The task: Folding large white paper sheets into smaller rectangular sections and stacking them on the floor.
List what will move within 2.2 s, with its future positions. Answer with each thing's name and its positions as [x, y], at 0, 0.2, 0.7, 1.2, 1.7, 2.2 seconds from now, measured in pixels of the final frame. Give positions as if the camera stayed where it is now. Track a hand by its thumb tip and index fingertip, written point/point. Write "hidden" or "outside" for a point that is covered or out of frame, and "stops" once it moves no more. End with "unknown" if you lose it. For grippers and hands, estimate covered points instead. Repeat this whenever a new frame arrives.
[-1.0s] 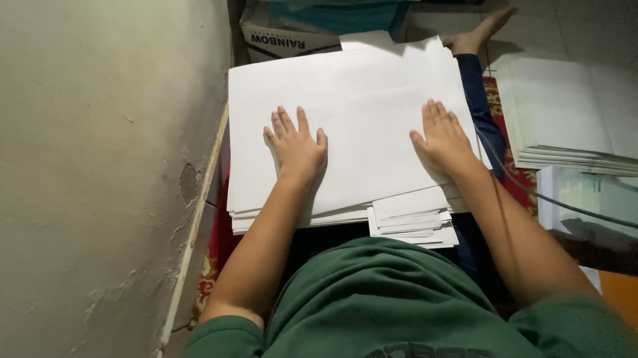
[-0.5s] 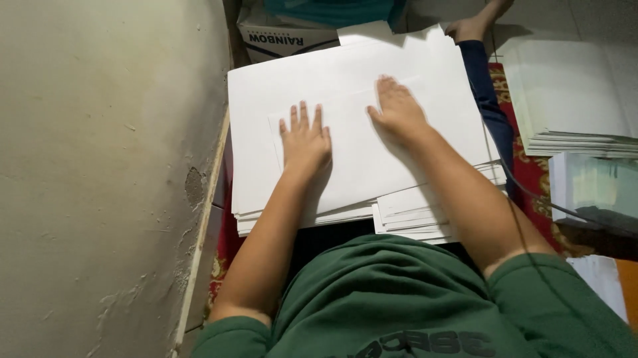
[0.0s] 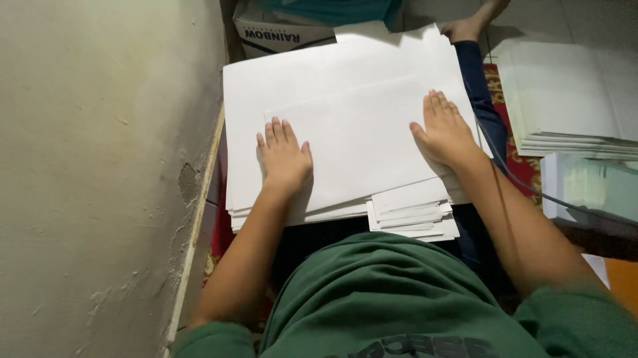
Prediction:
left hand: [306, 143]/[284, 124] [329, 124]/[317, 103] [302, 150]/[280, 129] [318, 130]/[296, 112] [304, 118]/[292, 99] [347, 212]/[335, 167]
right hand: [410, 123]/[427, 99] [364, 110]/[378, 85] [403, 123]/[420, 97] [370, 129]/[387, 96] [392, 102]/[410, 78] [419, 158]/[445, 135]

